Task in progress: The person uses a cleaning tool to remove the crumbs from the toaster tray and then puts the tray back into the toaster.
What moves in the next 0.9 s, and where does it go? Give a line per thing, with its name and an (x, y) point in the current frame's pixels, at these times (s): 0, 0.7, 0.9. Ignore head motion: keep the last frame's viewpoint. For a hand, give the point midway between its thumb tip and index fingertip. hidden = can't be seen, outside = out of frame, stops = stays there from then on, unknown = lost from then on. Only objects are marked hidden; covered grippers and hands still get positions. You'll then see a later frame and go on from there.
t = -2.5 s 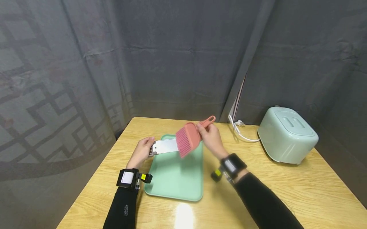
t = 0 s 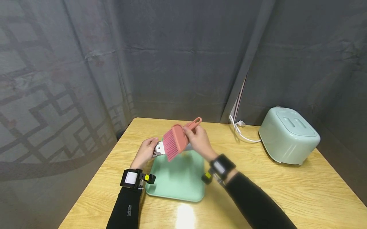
pink hand brush: (177, 139) (197, 137) (201, 137)
metal toaster crumb tray: (160, 149) (171, 147) (172, 147)
right hand: (186, 128) (208, 125) (213, 125)

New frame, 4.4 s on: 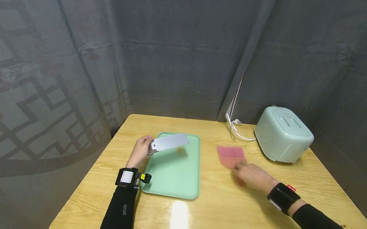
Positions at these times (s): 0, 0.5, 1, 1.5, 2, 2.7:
pink hand brush: (231, 158) (239, 155) stops
metal toaster crumb tray: (170, 142) (171, 142) (174, 138) (180, 133) (187, 131) (205, 137)
left hand: (154, 139) (156, 139) (160, 137) (171, 142) (183, 143) (204, 152)
right hand: (246, 180) (219, 160) (197, 149) (196, 148) (191, 147) (213, 153)

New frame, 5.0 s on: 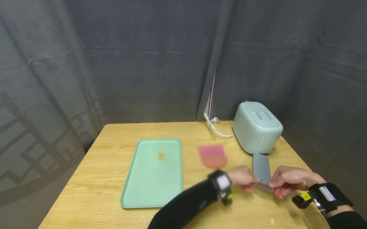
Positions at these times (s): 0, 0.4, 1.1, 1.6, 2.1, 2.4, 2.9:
metal toaster crumb tray: (262, 170) (262, 169) (265, 167) (266, 165) (264, 161) (264, 160) (262, 158)
left hand: (261, 186) (264, 185) (269, 185) (272, 182) (259, 169) (260, 144) (272, 132)
right hand: (277, 190) (278, 188) (281, 182) (282, 176) (279, 166) (276, 164) (275, 162)

